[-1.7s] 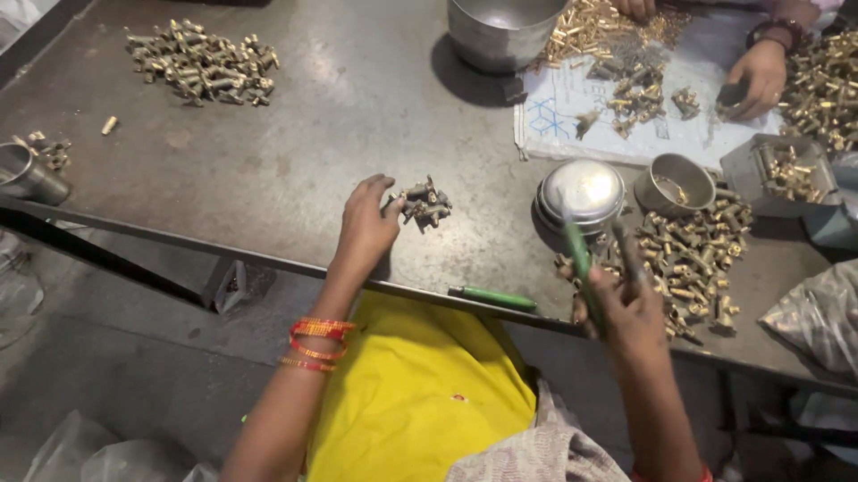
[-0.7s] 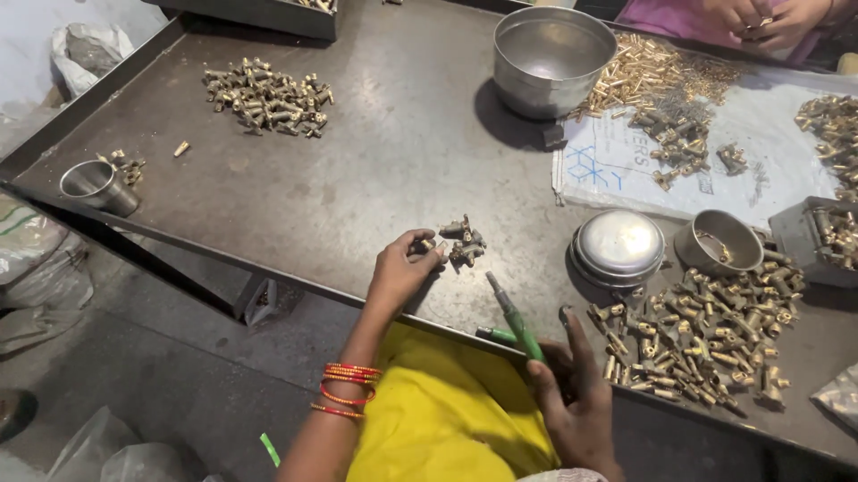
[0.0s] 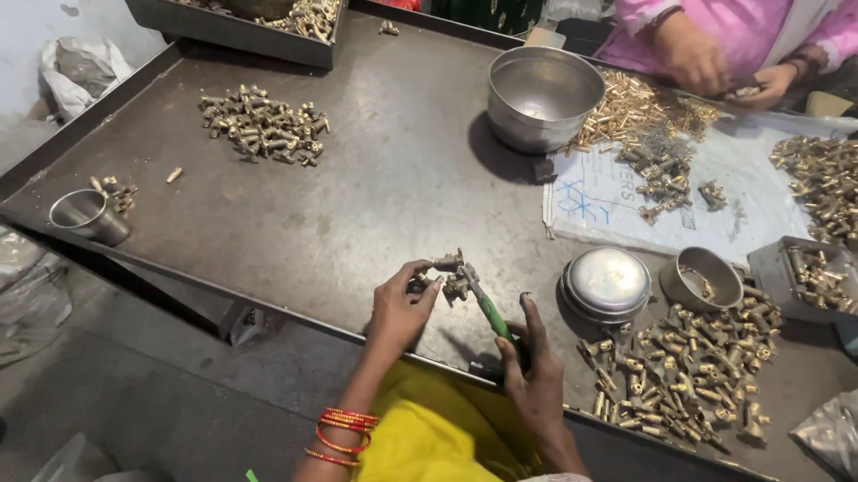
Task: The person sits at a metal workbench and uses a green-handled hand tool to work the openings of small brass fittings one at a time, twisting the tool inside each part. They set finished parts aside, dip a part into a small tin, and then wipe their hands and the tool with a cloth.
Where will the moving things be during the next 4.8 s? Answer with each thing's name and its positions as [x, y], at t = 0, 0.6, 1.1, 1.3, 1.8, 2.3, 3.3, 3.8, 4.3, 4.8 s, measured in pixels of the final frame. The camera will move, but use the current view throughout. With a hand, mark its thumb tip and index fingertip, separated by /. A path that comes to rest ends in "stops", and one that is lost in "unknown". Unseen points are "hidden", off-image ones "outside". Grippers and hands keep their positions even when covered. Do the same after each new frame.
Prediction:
green-handled hand tool: [491, 312] [481, 318] [489, 317] [488, 316] [485, 321] [486, 321] [486, 325] [484, 328] [481, 320] [477, 314]
left hand: [438, 285]/[429, 264] [438, 288]/[430, 268] [443, 292]/[433, 273] [441, 293]/[432, 274] [441, 296]/[433, 275] [438, 296]/[430, 276] [437, 299]/[429, 278] [436, 299]/[429, 279] [433, 296]/[427, 276] [403, 269]/[419, 266]
right hand: [503, 341]/[531, 297] [498, 347]/[517, 301] [505, 348]/[527, 303] [503, 346]/[524, 303] [500, 351]/[523, 307] [500, 350]/[523, 307] [498, 354]/[521, 311] [497, 352]/[517, 310] [497, 349]/[518, 305] [493, 341]/[512, 299]

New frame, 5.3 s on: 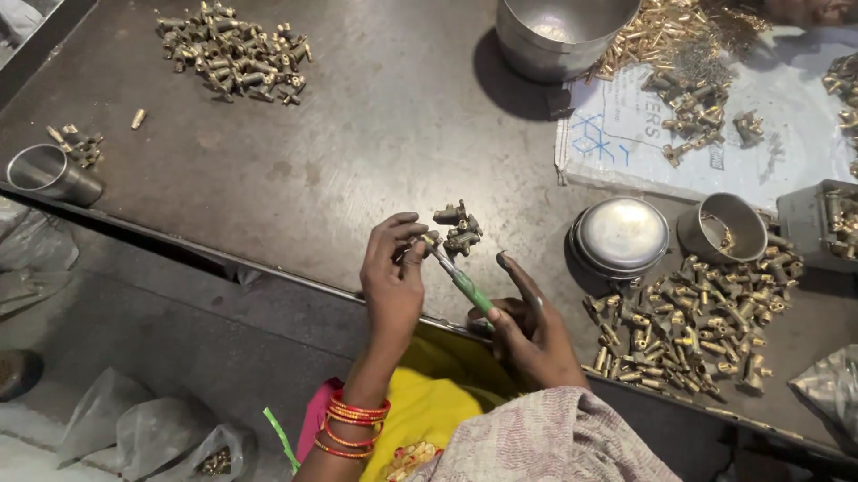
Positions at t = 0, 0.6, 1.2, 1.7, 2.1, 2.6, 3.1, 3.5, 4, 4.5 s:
green-handled hand tool: [468, 287] [474, 305] [462, 298] [477, 361] [469, 365] [451, 379] [470, 319] [473, 300] [467, 296] [480, 294]
small brass fitting: [424, 241] [373, 257] [420, 260] [470, 299] [461, 289] [451, 276] [440, 264] [405, 243] [431, 245] [441, 249]
left hand: [418, 241]/[421, 229] [383, 265]/[378, 232] [439, 257]/[441, 245] [498, 298]/[504, 297] [493, 292]/[500, 295] [492, 300]/[495, 306] [467, 254]/[462, 249] [385, 207]/[408, 211] [423, 222]/[429, 207] [436, 243]/[442, 220]
right hand: [492, 314]/[506, 261] [502, 323]/[508, 274] [485, 328]/[501, 248] [475, 302]/[525, 205] [471, 292]/[514, 225] [482, 274]/[468, 240] [492, 309]/[496, 252] [487, 322]/[510, 257] [486, 323]/[505, 255] [503, 322]/[512, 264]

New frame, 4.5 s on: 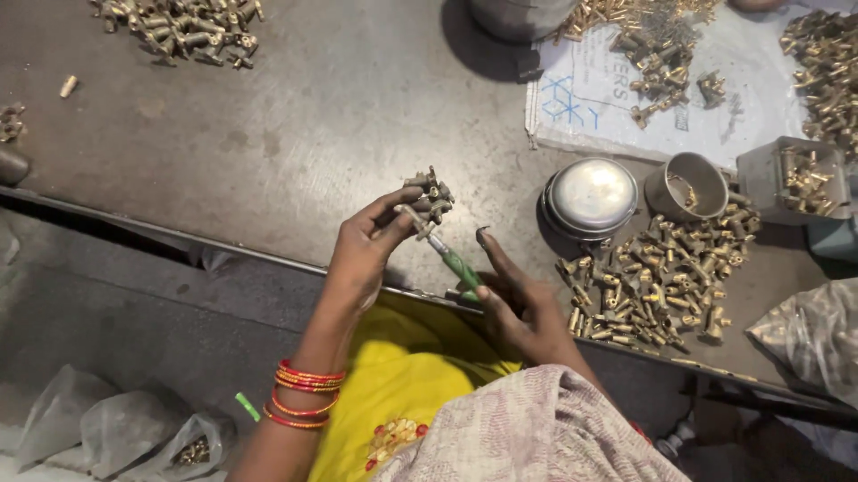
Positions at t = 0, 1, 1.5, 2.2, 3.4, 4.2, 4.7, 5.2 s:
green-handled hand tool: [459, 266] [471, 262] [464, 275] [535, 246] [455, 257] [445, 269] [442, 340] [439, 346]
small brass fitting: [417, 221] [381, 192] [423, 238] hidden hidden hidden hidden hidden
small brass fitting: hidden hidden hidden [425, 163] [408, 213] [397, 249] hidden hidden
left hand: [412, 215]/[417, 191] [368, 190]/[370, 162] [415, 230]/[425, 213] [419, 167]/[425, 157] [412, 205]/[418, 178] [431, 238]/[434, 224] [463, 264]/[469, 263] [464, 263]/[474, 265]
right hand: [482, 294]/[490, 235] [496, 291]/[514, 225] [488, 301]/[495, 243] [550, 265]/[580, 216] [475, 285]/[483, 229] [466, 293]/[486, 228] [456, 277]/[498, 181] [452, 267]/[498, 180]

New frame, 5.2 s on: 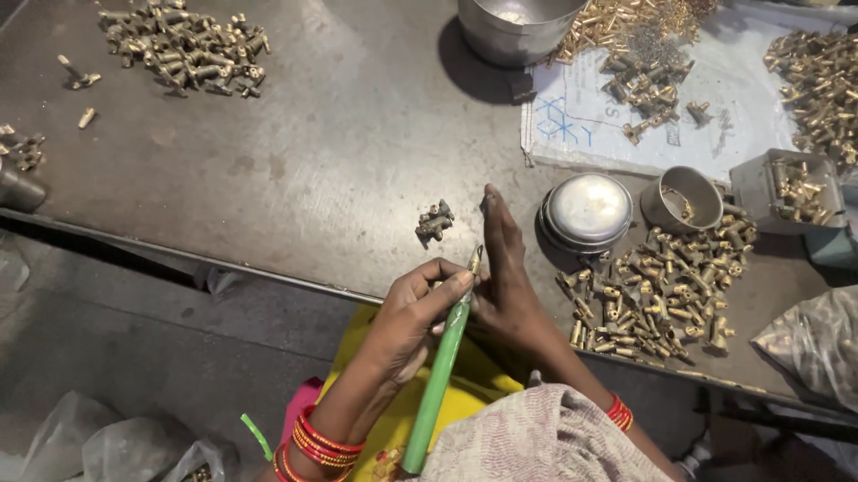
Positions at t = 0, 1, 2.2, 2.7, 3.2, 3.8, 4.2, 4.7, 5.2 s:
green-handled hand tool: [442, 361] [440, 278] [460, 280] [467, 303] [473, 286] [577, 253] [507, 268] [492, 284] [476, 286]
small brass fitting: hidden [390, 247] [409, 232] [340, 178] [418, 234] hidden hidden hidden hidden
small brass fitting: hidden hidden hidden hidden hidden hidden [434, 207] [439, 217] [367, 251]
left hand: [464, 278]/[474, 280] [425, 230]/[414, 235] [407, 231]/[414, 207] [337, 179]/[327, 148] [414, 231]/[419, 205] [430, 207]/[423, 199] [427, 202]/[435, 195] [434, 222]/[437, 206] [372, 253]/[364, 221]
right hand: [453, 283]/[494, 198] [461, 309]/[481, 242] [485, 309]/[491, 257] [501, 313]/[492, 263] [487, 313]/[503, 254] [586, 268]/[591, 245] [524, 296]/[547, 244] [520, 288]/[494, 270] [494, 313]/[522, 252]

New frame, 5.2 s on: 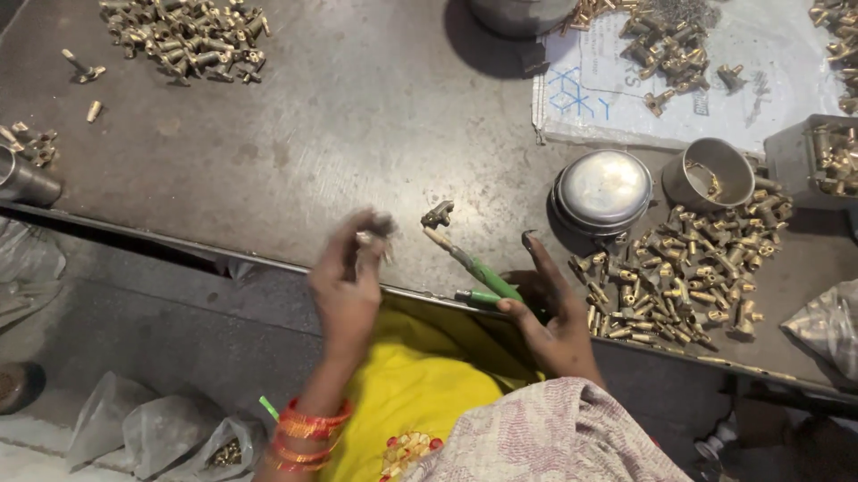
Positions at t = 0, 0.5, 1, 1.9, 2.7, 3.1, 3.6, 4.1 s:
green-handled hand tool: [485, 276] [465, 282] [470, 361] [458, 314] [454, 277] [468, 273] [464, 289] [462, 275]
small brass fitting: [373, 242] hidden hidden [424, 262] [410, 232] [421, 225] [411, 228] [389, 212]
left hand: [377, 244]/[369, 212] [442, 246]/[451, 233] [492, 280]/[499, 284] [450, 248]/[450, 244] [397, 205]/[407, 196] [405, 220]/[419, 192] [404, 230]/[403, 196] [387, 215]/[383, 179]
right hand: [503, 304]/[533, 240] [490, 321]/[502, 243] [461, 294]/[505, 195] [482, 314]/[498, 239] [477, 311]/[509, 237] [498, 306]/[516, 239] [495, 303]/[474, 269] [493, 306]/[514, 240]

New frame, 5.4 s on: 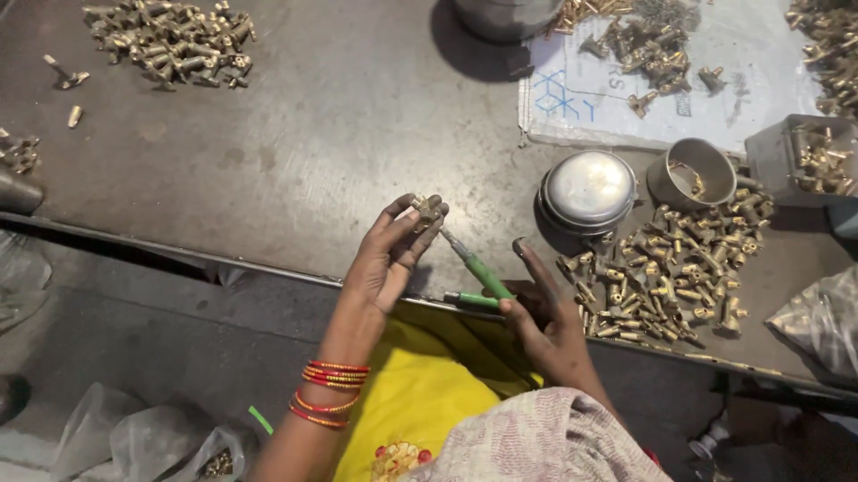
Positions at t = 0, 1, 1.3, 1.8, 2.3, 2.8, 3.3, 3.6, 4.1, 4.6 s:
green-handled hand tool: [480, 270] [459, 280] [470, 286] [454, 293] [453, 355] [457, 359] [446, 364] [455, 356] [454, 278] [443, 282]
small brass fitting: [425, 212] [415, 238] [365, 261] hidden hidden hidden hidden hidden [406, 246] [398, 233]
left hand: [413, 216]/[414, 199] [414, 230]/[419, 209] [377, 256]/[380, 232] [433, 253]/[439, 240] [472, 258]/[480, 267] [482, 261]/[493, 268] [477, 262]/[484, 268] [478, 264]/[484, 272] [441, 229]/[429, 234] [376, 206]/[401, 199]
right hand: [506, 302]/[526, 245] [491, 312]/[503, 250] [493, 314]/[521, 252] [478, 318]/[487, 247] [492, 284]/[490, 215] [464, 266]/[504, 184] [454, 265]/[475, 195] [499, 218]/[469, 177] [474, 307]/[497, 241] [470, 314]/[493, 242]

